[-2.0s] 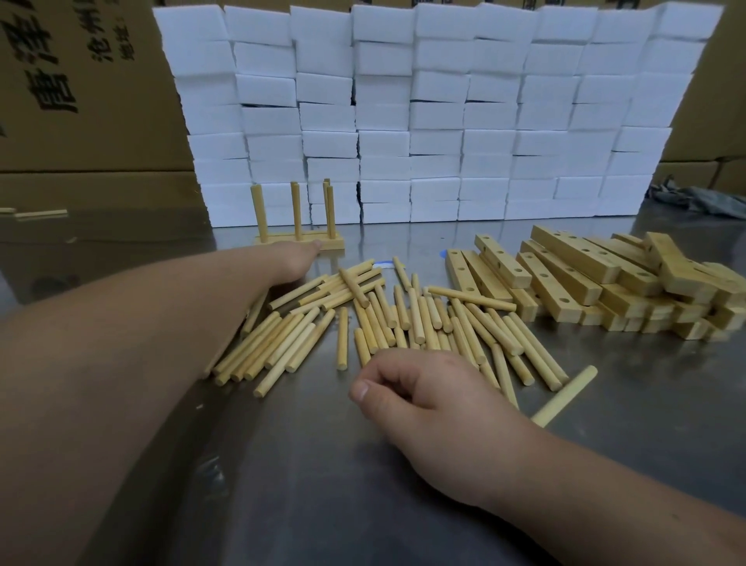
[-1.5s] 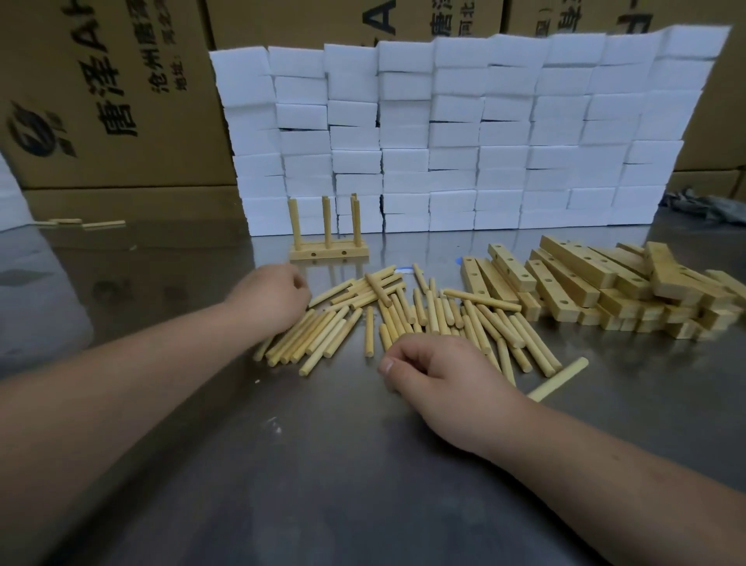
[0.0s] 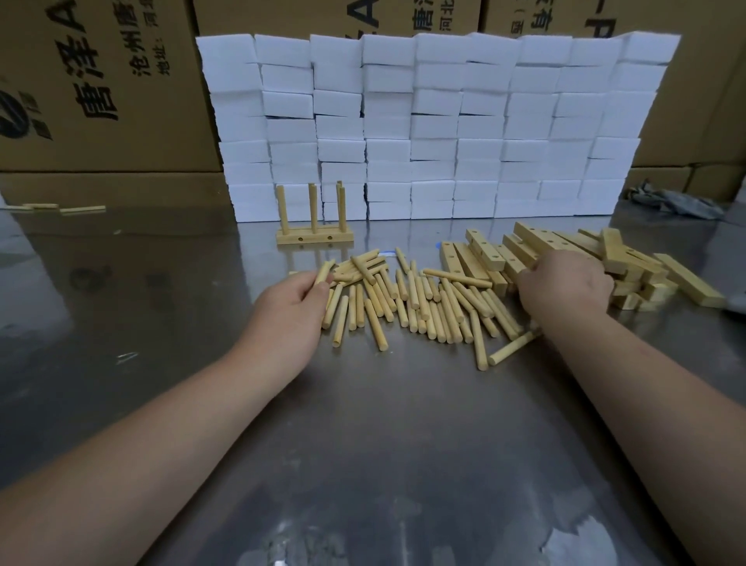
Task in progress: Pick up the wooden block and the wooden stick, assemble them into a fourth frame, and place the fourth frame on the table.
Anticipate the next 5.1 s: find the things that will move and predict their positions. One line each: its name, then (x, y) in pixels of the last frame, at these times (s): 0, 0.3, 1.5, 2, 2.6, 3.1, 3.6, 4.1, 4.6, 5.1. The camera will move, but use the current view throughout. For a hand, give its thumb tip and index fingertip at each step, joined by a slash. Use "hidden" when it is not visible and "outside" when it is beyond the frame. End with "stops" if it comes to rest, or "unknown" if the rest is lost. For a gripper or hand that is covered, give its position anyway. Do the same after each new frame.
wooden block with holes: (516, 264) (517, 268) (381, 323) (420, 331) (425, 337) (425, 337) (425, 338) (423, 336) (441, 324) (423, 340)
round wooden stick: (319, 280) (323, 283) (334, 297) (351, 294) (347, 291) (341, 289) (342, 291) (342, 286) (321, 271) (326, 272)
left hand: (322, 273)/(339, 295) (332, 271)/(353, 279) (370, 290)/(375, 303) (340, 287)/(356, 303) (351, 285)/(359, 291) (349, 287)/(364, 281) (342, 294)/(358, 275) (342, 280)/(356, 271) (328, 266)/(333, 278) (340, 270)/(329, 262)
right hand: (530, 267)/(543, 282) (526, 286)/(534, 296) (383, 270)/(354, 282) (397, 269)/(364, 294) (396, 279)/(373, 260) (391, 282)/(371, 262) (388, 284)/(370, 252) (383, 281)/(371, 250) (409, 268)/(398, 242) (387, 279)/(374, 275)

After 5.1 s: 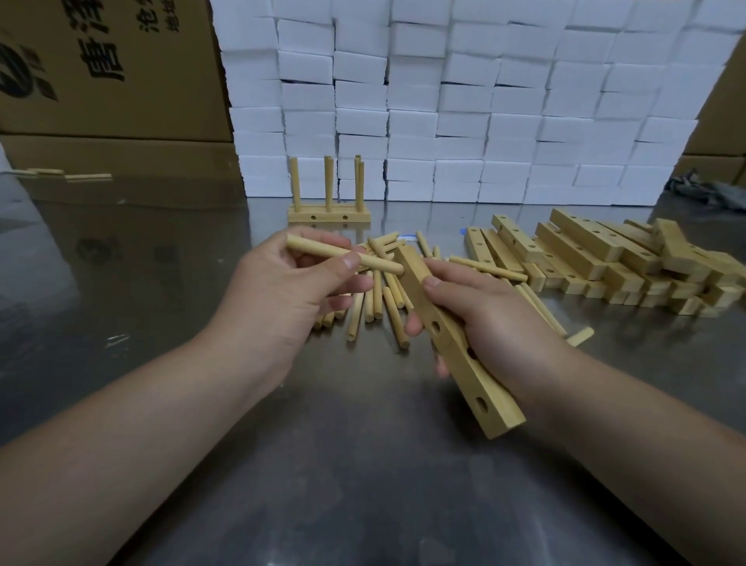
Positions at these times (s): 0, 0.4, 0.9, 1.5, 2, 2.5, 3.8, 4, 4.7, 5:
wooden block with holes: (457, 342) (464, 336) (466, 326) (459, 332) (462, 338) (456, 328) (479, 276) (477, 277) (468, 268) (442, 278)
round wooden stick: (345, 256) (353, 272) (361, 262) (360, 271) (362, 277) (365, 265) (429, 207) (422, 208) (408, 200) (363, 209)
round wooden stick: hidden hidden hidden hidden hidden hidden hidden hidden (373, 262) (386, 280)
left hand: (362, 254)/(349, 243) (366, 262)/(363, 272) (356, 256)/(381, 240) (371, 270)/(386, 266) (368, 275)/(382, 263) (328, 223)/(353, 261) (337, 301)/(319, 320) (327, 299)/(331, 311) (358, 266)/(377, 239) (377, 285)/(396, 261)
right hand: (416, 267)/(402, 262) (426, 265)/(404, 243) (434, 256)/(414, 227) (418, 262)/(402, 236) (414, 274)/(393, 234) (425, 262)/(415, 235) (474, 264)/(474, 232) (473, 261)/(478, 229) (462, 252)/(467, 214) (432, 266)/(430, 216)

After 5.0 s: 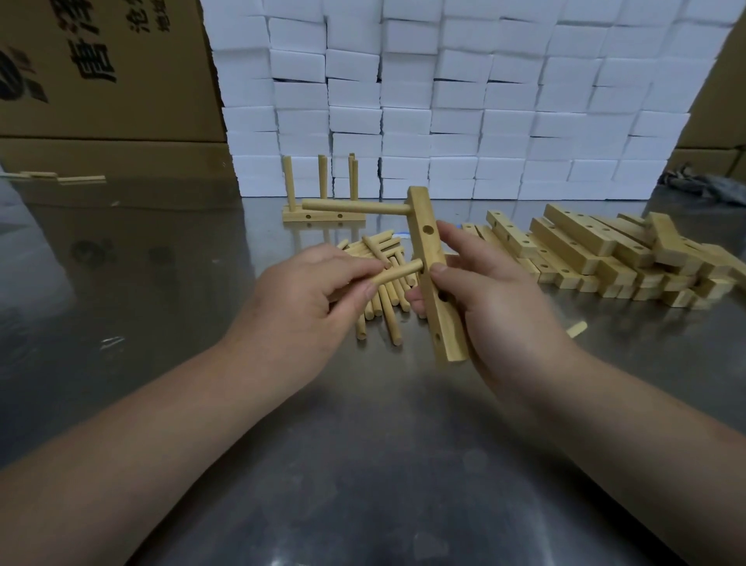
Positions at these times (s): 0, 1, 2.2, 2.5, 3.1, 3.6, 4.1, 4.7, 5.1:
wooden block with holes: (435, 274) (445, 279) (509, 265) (515, 266) (526, 266) (519, 272) (503, 270) hidden (515, 255)
round wooden stick: (356, 207) (363, 232) (466, 187) (469, 186) (477, 194) (449, 202) (430, 209) hidden (545, 161)
round wooden stick: (379, 278) (394, 287) (464, 234) (468, 233) (493, 243) hidden hidden hidden hidden
round wooden stick: hidden hidden hidden (292, 276) (431, 317) (425, 323) (422, 326) (452, 311) (443, 242)
left hand: (370, 282)/(389, 258) (376, 288)/(398, 254) (309, 292)/(312, 284) (271, 277)/(269, 255) (416, 320)/(436, 334) (412, 328)/(431, 331) (414, 320)/(427, 341) (372, 251)/(396, 277) (348, 249)/(358, 250)
right hand: (425, 263)/(423, 213) (424, 263)/(418, 216) (489, 246)/(491, 223) (488, 248)/(487, 227) (480, 242)/(484, 217) (461, 241)/(446, 214) (455, 244)/(442, 214) (473, 226)/(462, 210) (445, 237)/(450, 242)

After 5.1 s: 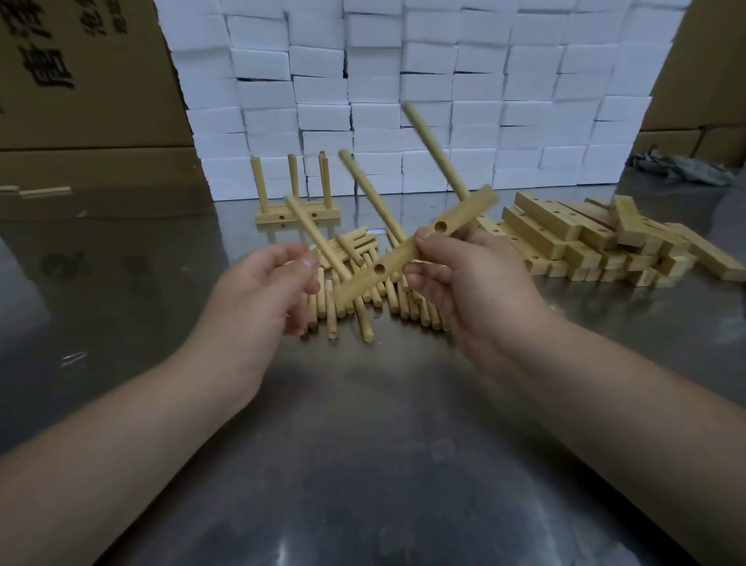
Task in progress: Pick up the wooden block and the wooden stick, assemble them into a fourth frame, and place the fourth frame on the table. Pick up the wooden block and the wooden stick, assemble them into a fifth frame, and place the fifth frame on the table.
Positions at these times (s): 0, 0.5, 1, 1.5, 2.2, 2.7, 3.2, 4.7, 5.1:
wooden block with holes: (414, 246) (390, 251) (325, 218) (297, 226) (305, 219) stops
wooden block with holes: (480, 220) (480, 220) (480, 220) (480, 220) (480, 220) (480, 220) hidden (401, 260) (395, 270)
round wooden stick: (435, 149) (438, 154) (377, 155) (328, 186) stops
round wooden stick: (372, 196) (360, 181) (318, 156) (290, 190) (298, 183) stops
round wooden stick: (318, 238) (289, 210) (253, 164) (256, 195) (268, 188) stops
left hand: (310, 248)/(320, 249) (327, 265)/(327, 264) (274, 217)/(266, 206) (266, 226)/(257, 227) (273, 221)/(256, 232) (492, 197)/(473, 175) (470, 189)/(467, 189) (298, 300)/(308, 274) (272, 290)/(281, 299)
right hand: (408, 231)/(413, 235) (391, 243)/(392, 245) (314, 335)/(308, 340) (307, 344)/(296, 343) (304, 341)/(311, 344) (301, 345)/(307, 349) (314, 357)/(307, 378) (403, 253)/(383, 264) (396, 273)/(392, 258)

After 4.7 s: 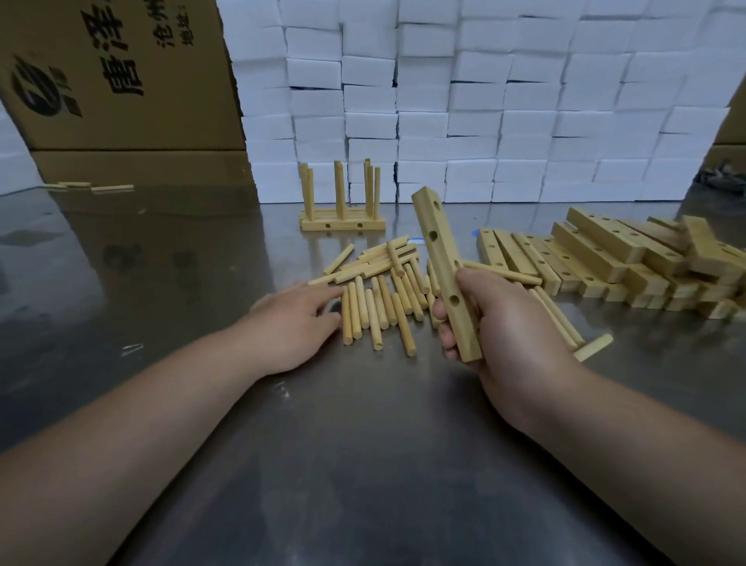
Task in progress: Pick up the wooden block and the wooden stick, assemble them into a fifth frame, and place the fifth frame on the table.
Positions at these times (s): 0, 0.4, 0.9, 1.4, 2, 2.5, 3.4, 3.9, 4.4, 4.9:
wooden block with holes: (446, 274) (440, 284) (446, 294) (441, 305) (441, 306) (435, 312) (453, 302) (458, 295) (461, 285) (465, 279)
round wooden stick: (321, 288) (323, 288) (330, 287) (331, 236) (362, 257) (351, 262) (380, 237) (424, 209) (425, 227) (428, 200)
round wooden stick: (346, 315) (346, 315) (346, 315) (346, 315) (346, 315) (346, 315) (346, 315) (337, 307) (336, 313) (378, 256)
left hand: (338, 307)/(349, 281) (314, 295)/(322, 305) (323, 299)/(332, 303) (289, 243)/(308, 220) (332, 259)/(352, 253) (340, 260)/(356, 257) (306, 236)/(321, 254) (350, 315)/(338, 281) (351, 321)/(334, 314) (358, 272)/(371, 280)
right hand: (451, 268)/(429, 278) (441, 288)/(439, 273) (435, 305)/(427, 290) (436, 284)/(426, 291) (433, 281)/(428, 255) (421, 279)/(415, 251) (439, 271)/(433, 254) (461, 268)/(451, 254) (455, 274)/(461, 249) (464, 280)/(457, 237)

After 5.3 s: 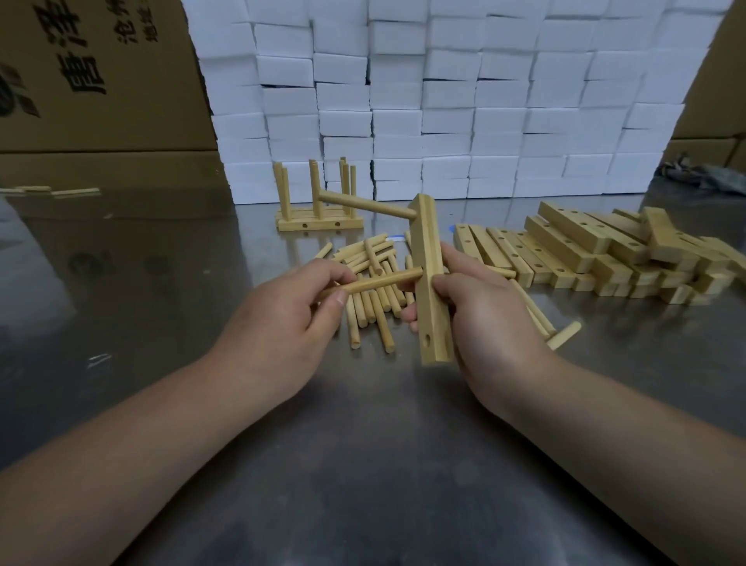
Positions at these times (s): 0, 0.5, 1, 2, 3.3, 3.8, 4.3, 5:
wooden block with holes: (430, 279) (421, 281) (420, 277) (416, 284) (471, 255) (454, 254) (456, 253) (464, 249)
round wooden stick: (367, 204) (338, 222) (339, 220) (362, 212) (427, 179) (388, 186) (391, 185) (401, 187)
round wooden stick: (371, 282) (365, 283) (368, 285) (353, 267) (414, 227) (388, 247) (389, 248) (399, 244)
round wooden stick: (328, 308) (328, 308) (328, 308) (328, 308) (400, 312) (397, 321) (397, 322) (375, 294)
left hand: (349, 292)/(368, 295) (349, 288)/(369, 277) (361, 286)/(373, 284) (326, 254)/(316, 252) (378, 317)/(404, 315) (391, 321)/(414, 308) (399, 315)/(394, 343) (359, 274)/(363, 318)
right hand: (427, 275)/(407, 247) (418, 263)/(399, 230) (417, 265)/(393, 236) (409, 270)/(414, 238) (481, 241)/(471, 210) (464, 238)/(452, 203) (464, 235)/(457, 196) (476, 229)/(470, 194)

